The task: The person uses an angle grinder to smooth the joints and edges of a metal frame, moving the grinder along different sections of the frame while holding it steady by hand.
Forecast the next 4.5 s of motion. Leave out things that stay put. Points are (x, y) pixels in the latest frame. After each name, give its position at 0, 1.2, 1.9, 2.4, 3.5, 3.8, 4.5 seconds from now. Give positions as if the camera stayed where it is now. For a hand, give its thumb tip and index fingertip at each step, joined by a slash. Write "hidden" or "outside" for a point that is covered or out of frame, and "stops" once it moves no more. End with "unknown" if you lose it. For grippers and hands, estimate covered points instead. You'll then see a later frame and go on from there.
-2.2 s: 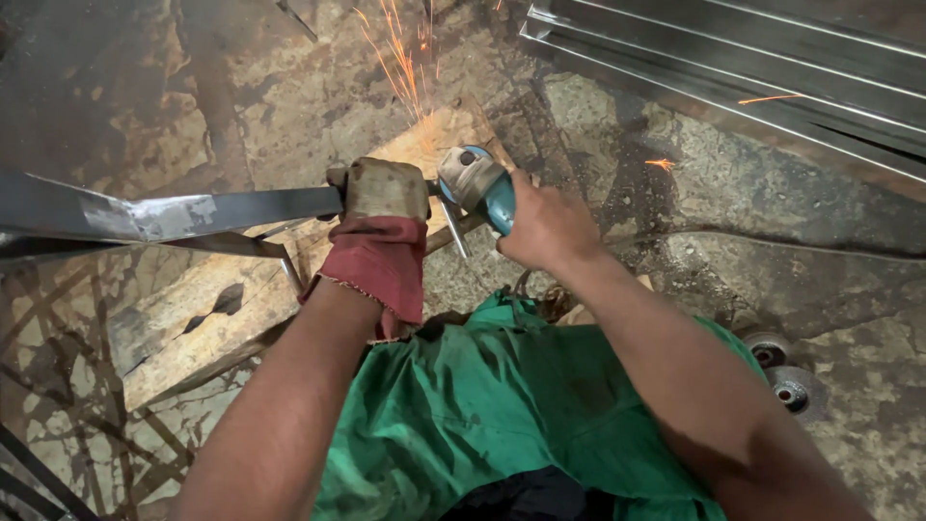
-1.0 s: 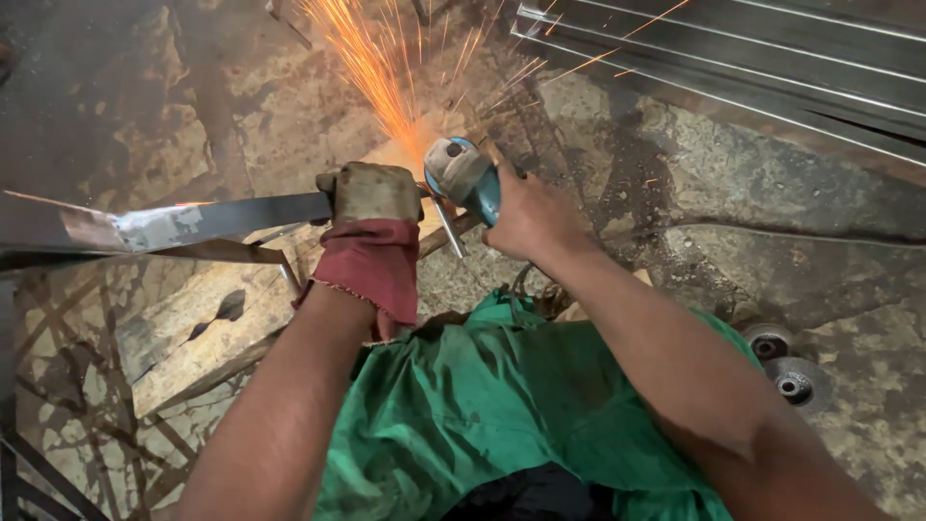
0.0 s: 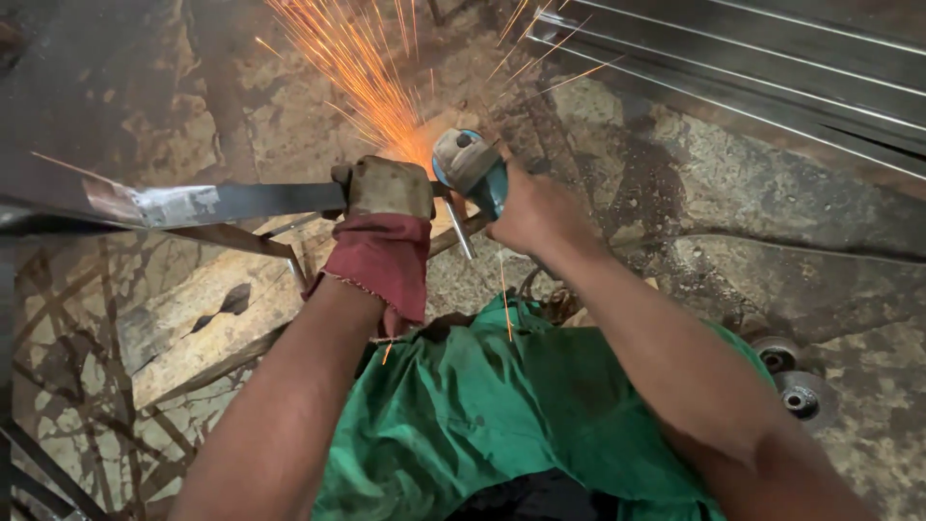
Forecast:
teal angle grinder: (483, 177) (498, 184) (496, 192) (494, 191) (493, 187) (489, 178) (490, 176)
welded crossed metal frame: (176, 205) (182, 210) (178, 209) (175, 218) (176, 213) (185, 219) (185, 232)
right hand: (501, 228)/(512, 144) (510, 238)/(528, 182) (519, 237)/(521, 156) (518, 241)/(525, 178) (520, 230)/(523, 169) (510, 232)/(520, 164) (515, 227)/(520, 154)

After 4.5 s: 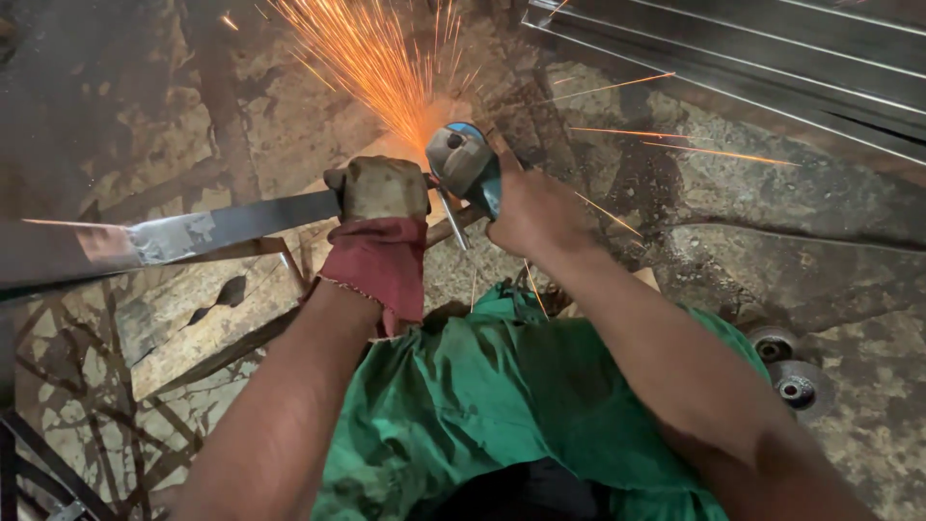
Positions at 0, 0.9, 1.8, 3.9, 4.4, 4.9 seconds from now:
teal angle grinder: (479, 174) (483, 187) (487, 180) hidden hidden (466, 188)
welded crossed metal frame: (171, 237) (179, 230) (179, 241) (244, 134) (232, 150) (185, 150)
left hand: (403, 193)/(398, 194) (423, 181)/(400, 192) (406, 194)/(404, 196) (456, 246)/(456, 206) (437, 217)/(438, 189) (438, 188)/(438, 171)
right hand: (504, 225)/(509, 150) (511, 237)/(512, 166) (514, 227)/(522, 173) unknown

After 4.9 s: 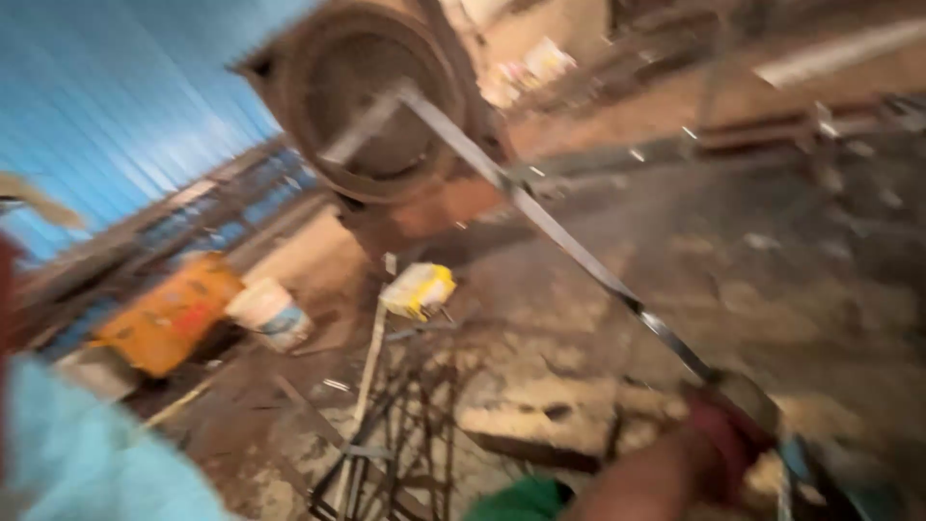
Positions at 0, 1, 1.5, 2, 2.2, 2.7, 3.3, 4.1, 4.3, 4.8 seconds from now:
teal angle grinder: (813, 475) (901, 518) (905, 507) (913, 520) (916, 510) (907, 514) (889, 495) (882, 479) (873, 486) (871, 489)
welded crossed metal frame: (622, 295) (651, 320) (663, 321) (673, 322) (672, 328) (691, 341) (707, 350) (695, 351) stops
left hand: (792, 448)/(798, 436) (777, 431)/(768, 423) (760, 425)/(770, 421) (731, 405)/(759, 410) (751, 416)/(768, 415) (726, 399)/(754, 404) (749, 413)/(768, 410) (774, 425)/(772, 416) (736, 407)/(752, 406) (731, 401)/(743, 399)
right hand: (814, 511)/(850, 469) outside outside outside outside outside outside outside outside outside

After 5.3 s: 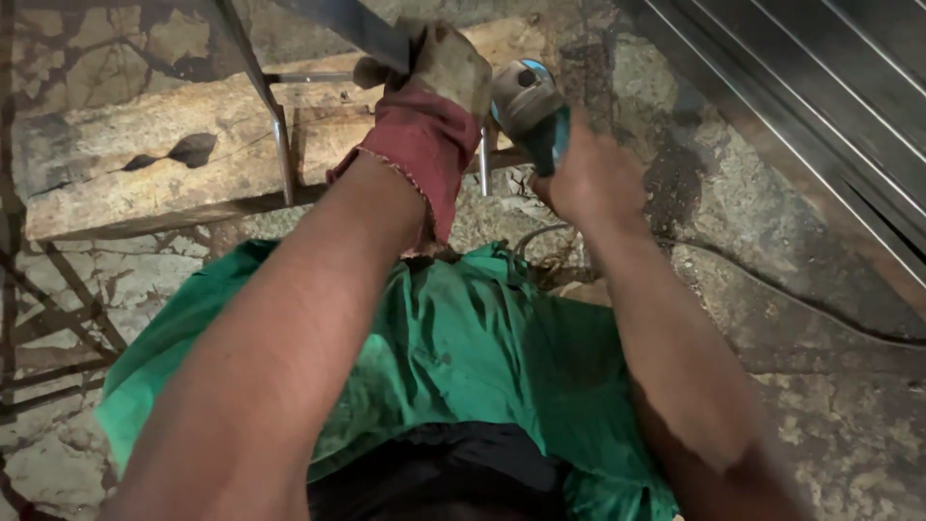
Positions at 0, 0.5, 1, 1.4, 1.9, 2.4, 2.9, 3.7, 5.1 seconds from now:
teal angle grinder: (538, 122) (552, 110) (559, 108) (557, 118) (564, 117) (573, 111) (557, 132) (559, 114) (571, 141)
welded crossed metal frame: (344, 17) (368, 17) (352, 15) (350, 13) (339, 7) (313, 10) (341, 18) (285, 4) (320, 6)
left hand: (428, 81)/(428, 73) (421, 82)/(436, 75) (458, 82)/(456, 71) (457, 87)/(447, 76) (448, 82)/(438, 74) (455, 82)/(443, 65) (438, 88)/(425, 77) (443, 99)/(427, 83) (437, 93)/(419, 81)
right hand: (536, 184)/(583, 104) (542, 176)/(589, 107) (561, 175)/(599, 102) (543, 181)/(594, 112) (546, 177)/(578, 119) (564, 177)/(597, 123) (550, 194)/(592, 128) (555, 182)/(594, 118) (574, 208)/(606, 136)

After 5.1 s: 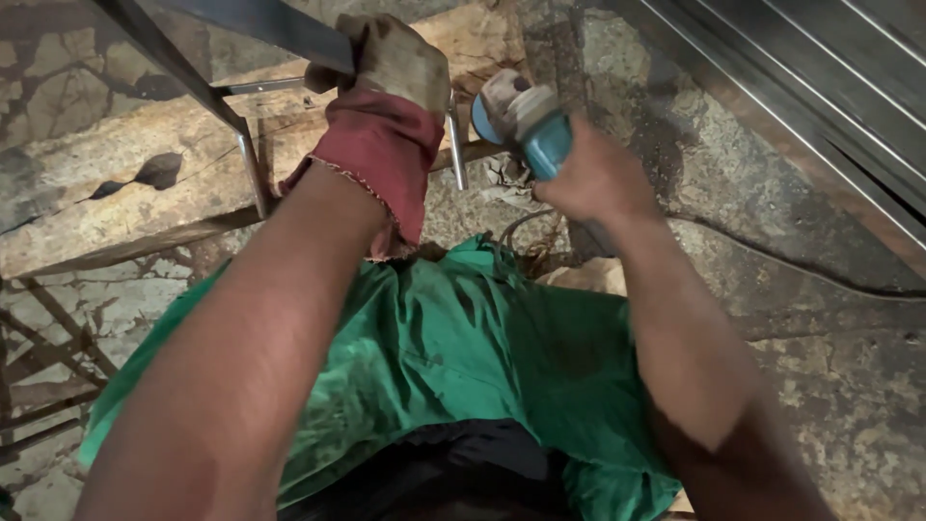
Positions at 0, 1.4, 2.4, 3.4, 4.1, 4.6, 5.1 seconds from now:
teal angle grinder: (537, 127) (510, 114) (515, 109) (537, 132) (524, 126) (517, 115) (516, 130)
welded crossed metal frame: (260, 17) (300, 21) (307, 23) (276, 10) (245, 8) outside outside
left hand: (393, 93)/(374, 83) (400, 82)/(387, 69) (405, 79)/(400, 66) (398, 85)/(391, 63) (398, 95)/(380, 80) (400, 103)/(386, 92) (405, 100)/(394, 86)
right hand: (546, 196)/(573, 119) (527, 175)/(553, 101) (516, 175)/(555, 86) (543, 200)/(569, 147) (532, 189)/(559, 134) (535, 180)/(554, 118) (538, 198)/(553, 136)

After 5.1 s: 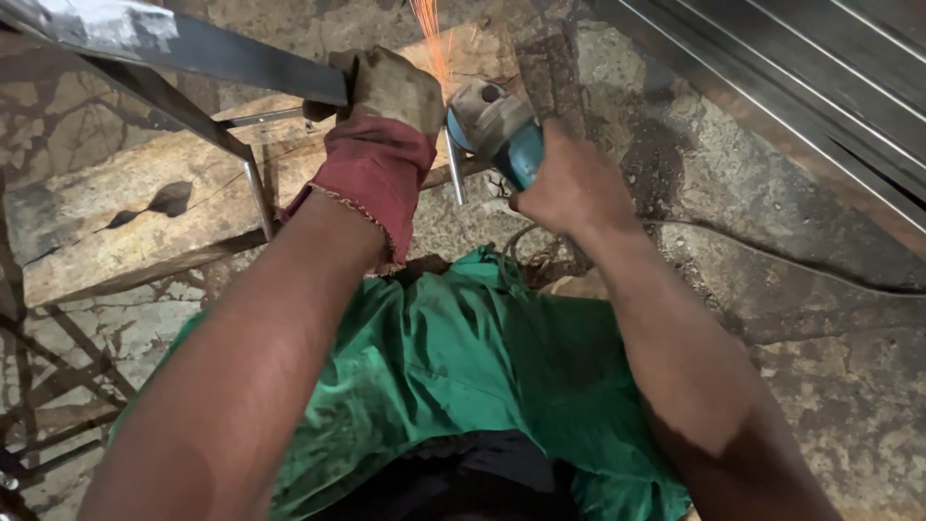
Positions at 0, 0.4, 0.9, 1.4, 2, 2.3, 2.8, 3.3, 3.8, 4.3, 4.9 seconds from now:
teal angle grinder: (509, 140) (493, 175) (577, 122) (606, 114) (602, 112) (599, 129) (607, 132) (610, 135) (554, 143) (556, 139) (551, 131)
welded crossed metal frame: (145, 35) (133, 29) (119, 112) outside outside outside outside (66, 278) (123, 249) (148, 243) (161, 238)
left hand: (402, 117)/(391, 104) (412, 105)/(401, 95) (421, 138)/(410, 134) (392, 94)/(367, 81) (314, 104)/(270, 106) (293, 94)/(241, 107) (322, 78)/(256, 114) (325, 115)/(281, 132) (364, 130)/(307, 140) (275, 161)/(261, 176) (311, 131)/(263, 162)
right hand: (534, 206)/(547, 144) (509, 233)/(527, 176) (567, 191)/(606, 139) (588, 175)/(635, 120) (590, 169)/(629, 117) (590, 188)/(620, 133) (595, 191)/(626, 141) (597, 187)/(634, 133) (558, 195)/(587, 147) (563, 196)/(590, 95) (548, 192)/(581, 114)

